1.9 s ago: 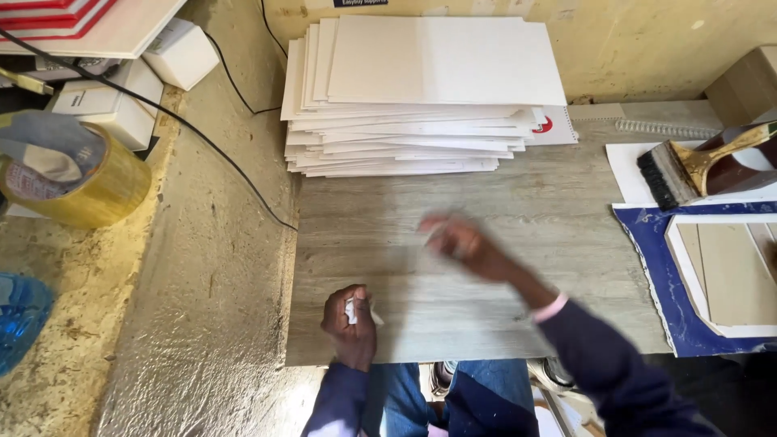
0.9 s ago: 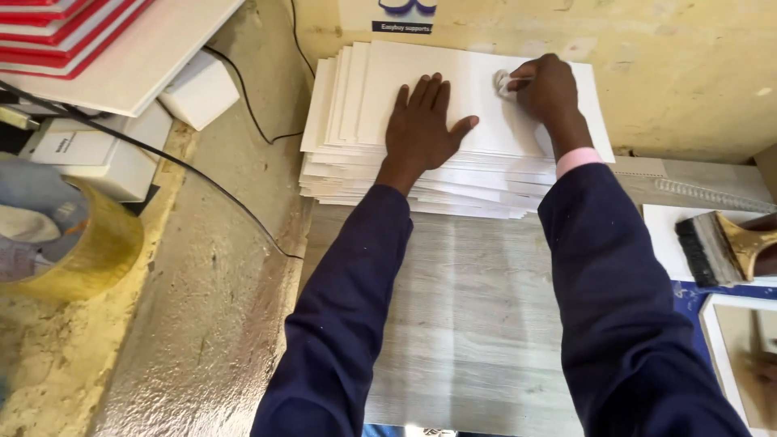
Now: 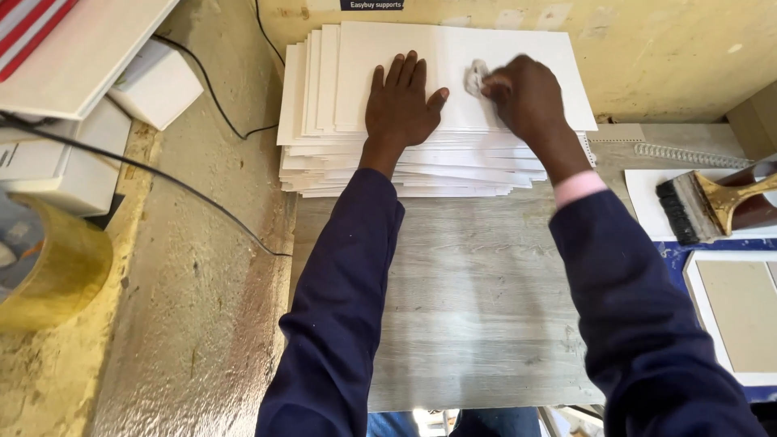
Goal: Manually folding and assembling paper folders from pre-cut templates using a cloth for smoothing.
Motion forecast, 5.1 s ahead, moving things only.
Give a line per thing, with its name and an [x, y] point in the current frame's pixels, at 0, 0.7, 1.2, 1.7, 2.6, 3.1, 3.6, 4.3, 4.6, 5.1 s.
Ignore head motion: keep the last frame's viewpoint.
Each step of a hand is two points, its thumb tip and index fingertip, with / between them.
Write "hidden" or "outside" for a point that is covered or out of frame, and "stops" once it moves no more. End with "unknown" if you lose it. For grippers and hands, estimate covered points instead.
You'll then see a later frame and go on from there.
small crumpled white cloth: [477, 79] [451, 86] [520, 54] [493, 333] [402, 277] stops
white paper folder with cardboard panels: [743, 316] [743, 316] [743, 316] [743, 316] [743, 316] [455, 288] [431, 391] [443, 360] [443, 366] [427, 318]
left hand: [443, 89]/[420, 60] [436, 77]/[422, 58] [437, 82]/[425, 63] [482, 334]/[471, 311] [424, 347]/[422, 335] outside outside [365, 404]/[360, 355] [366, 337]/[366, 317] [349, 280]/[345, 274]
right hand: [485, 90]/[481, 86] [464, 97]/[458, 96] [522, 71]/[521, 68] [511, 315]/[497, 310] outside/[530, 417] [469, 259]/[488, 234] [493, 383]/[496, 353] [605, 328]/[548, 340] [547, 325]/[543, 321] [511, 276]/[512, 268]

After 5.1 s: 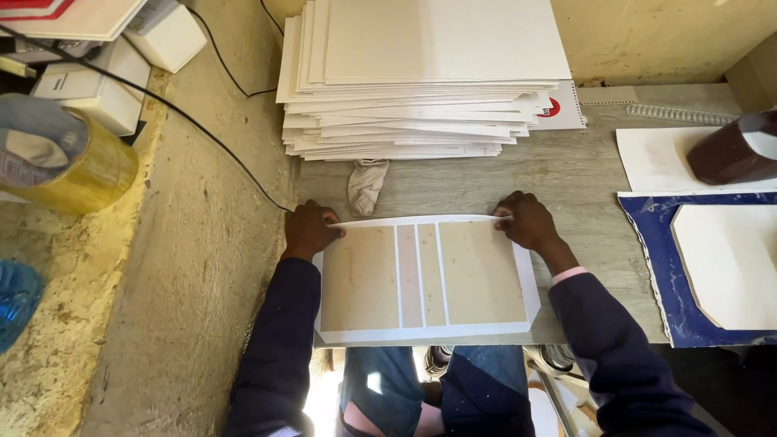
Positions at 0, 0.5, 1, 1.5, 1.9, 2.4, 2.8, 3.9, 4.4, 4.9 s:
small crumpled white cloth: [367, 186] [367, 186] [367, 186] [367, 186] [367, 186] [367, 186] [367, 186] [360, 195] [334, 179] [334, 179]
left hand: [341, 230]/[338, 225] [402, 244]/[404, 230] [403, 254]/[412, 234] [386, 243]/[390, 226] [385, 246]/[388, 234] [377, 243]/[373, 227] [362, 246]/[357, 223] [371, 257]/[370, 259] [414, 383]/[419, 378] [381, 359]/[369, 348]
right hand: [493, 226]/[495, 219] [416, 244]/[423, 216] [416, 251]/[423, 232] [423, 248]/[438, 234] [437, 247]/[454, 228] [449, 255]/[474, 220] [453, 248]/[470, 227] [370, 231]/[371, 226] [401, 247]/[411, 217] [413, 243]/[424, 220]

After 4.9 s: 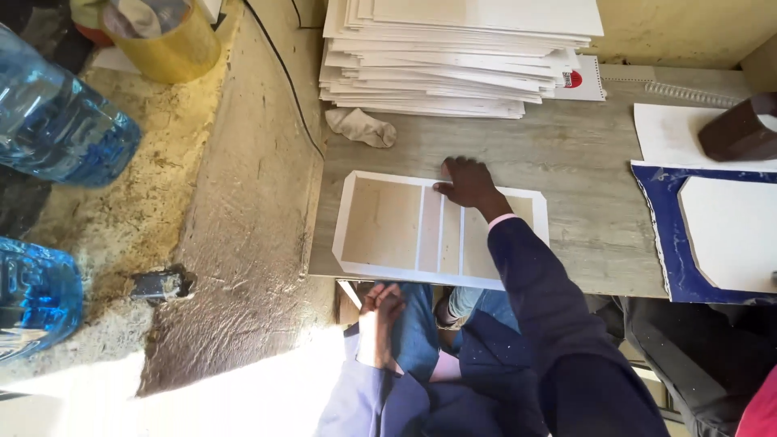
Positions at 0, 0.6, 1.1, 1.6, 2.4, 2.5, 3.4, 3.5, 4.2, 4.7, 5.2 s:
small crumpled white cloth: [362, 127] [362, 127] [362, 127] [362, 127] [362, 127] [362, 127] [362, 127] [362, 127] [454, 188] [398, 163] [365, 131]
white paper folder with cardboard panels: [441, 233] [463, 280] [507, 221] [448, 223] [448, 233] [447, 233] stops
left hand: [396, 298]/[384, 289] [434, 260]/[419, 239] [398, 239]/[391, 234] [393, 179]/[391, 174] [438, 205]/[441, 186] [437, 205]/[440, 191] [407, 196]/[399, 176] [406, 195]/[393, 176] [393, 195]/[392, 185] [409, 205]/[406, 208] [395, 285]/[395, 306]
right hand: [435, 191]/[446, 172] [416, 228]/[399, 188] [614, 133]/[618, 124] [463, 196]/[477, 173] [442, 202]/[446, 195] [446, 204]/[459, 176] [473, 207]/[494, 189] [470, 209]/[490, 200] [488, 203]/[487, 197] [405, 192]/[413, 185] [418, 169]/[421, 152]

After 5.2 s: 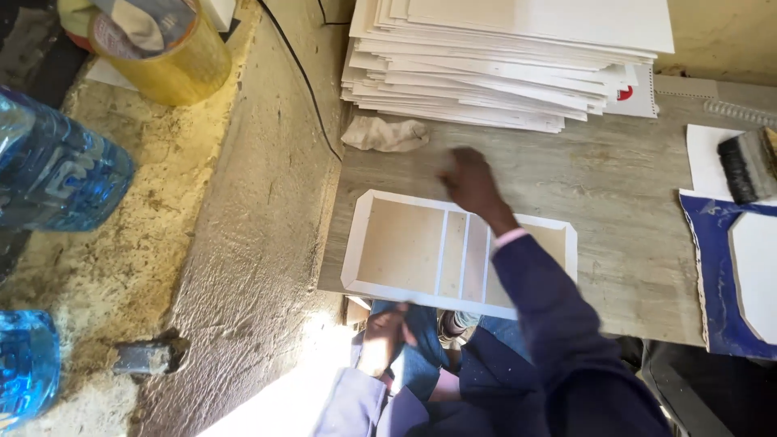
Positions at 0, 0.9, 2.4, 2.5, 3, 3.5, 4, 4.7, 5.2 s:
white paper folder with cardboard panels: [461, 255] [479, 304] [488, 307] [489, 308] [473, 289] [463, 284] [464, 282] [465, 287] [459, 284]
left hand: [406, 309]/[404, 331] [427, 202]/[430, 201] [446, 212]/[448, 208] [449, 209]/[452, 208] [431, 182]/[436, 187] [420, 179]/[420, 175] [420, 196]/[426, 191] [437, 205]/[439, 196] [443, 200]/[440, 192]
right hand: [441, 182]/[446, 163] [542, 203]/[538, 196] [563, 217]/[553, 212] [565, 217]/[553, 214] [546, 191]/[538, 199] [511, 186]/[504, 185] [438, 211]/[446, 170] [461, 216]/[492, 189] [409, 151]/[398, 143]

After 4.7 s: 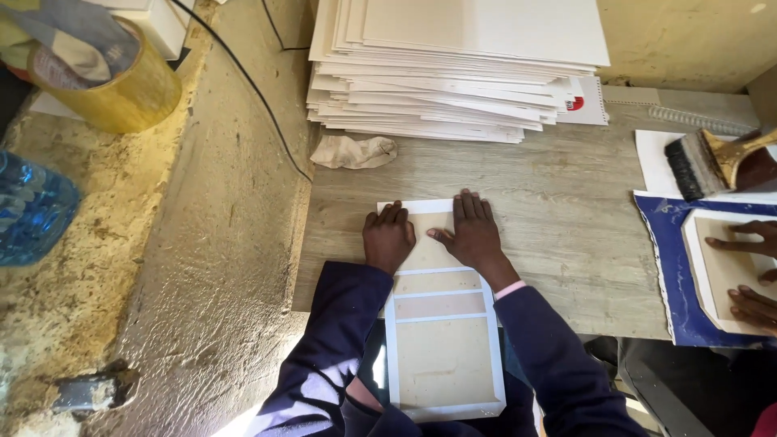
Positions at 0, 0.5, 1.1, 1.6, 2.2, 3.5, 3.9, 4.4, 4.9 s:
small crumpled white cloth: [353, 152] [341, 151] [473, 162] [474, 154] stops
white paper folder with cardboard panels: [439, 297] [432, 295] [437, 295] [447, 299] [464, 295] [435, 303] stops
left hand: [406, 218]/[407, 210] [411, 213]/[408, 206] [404, 213]/[404, 220] [370, 216]/[386, 220] [348, 186]/[385, 177] [385, 206]/[385, 199] [381, 213]/[390, 205] [385, 213]/[391, 213] [387, 203]/[386, 203]
right hand: [429, 228]/[457, 199] [374, 168]/[363, 161] [490, 186]/[489, 171] [403, 399]/[405, 379] [536, 193]/[529, 220] [501, 210]/[496, 212] [502, 211]/[498, 211] [502, 217]/[496, 217] [470, 208]/[469, 206]

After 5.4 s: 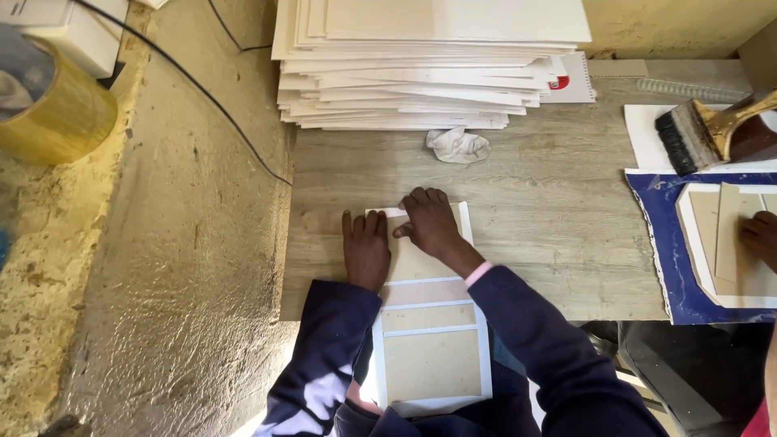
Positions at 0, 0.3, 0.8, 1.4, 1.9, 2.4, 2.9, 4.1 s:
small crumpled white cloth: [458, 146] [458, 146] [458, 146] [434, 207] [490, 230] [501, 240] [557, 261] [481, 224]
white paper folder with cardboard panels: [427, 303] [426, 307] [426, 308] [425, 311] [431, 309] [418, 254] [432, 249] [430, 230]
left hand: [377, 236]/[381, 219] [394, 231]/[391, 209] [386, 227]/[390, 209] [382, 234]/[386, 225] [376, 346]/[372, 322] [425, 268]/[389, 193] [423, 278]/[434, 265] [424, 228]/[385, 201]
right hand: [396, 234]/[403, 209] [406, 236]/[408, 218] [449, 195]/[451, 184] [463, 218]/[467, 215] [519, 259]/[503, 242] [516, 256]/[504, 247] [569, 255]/[564, 257] [490, 217]/[488, 216]

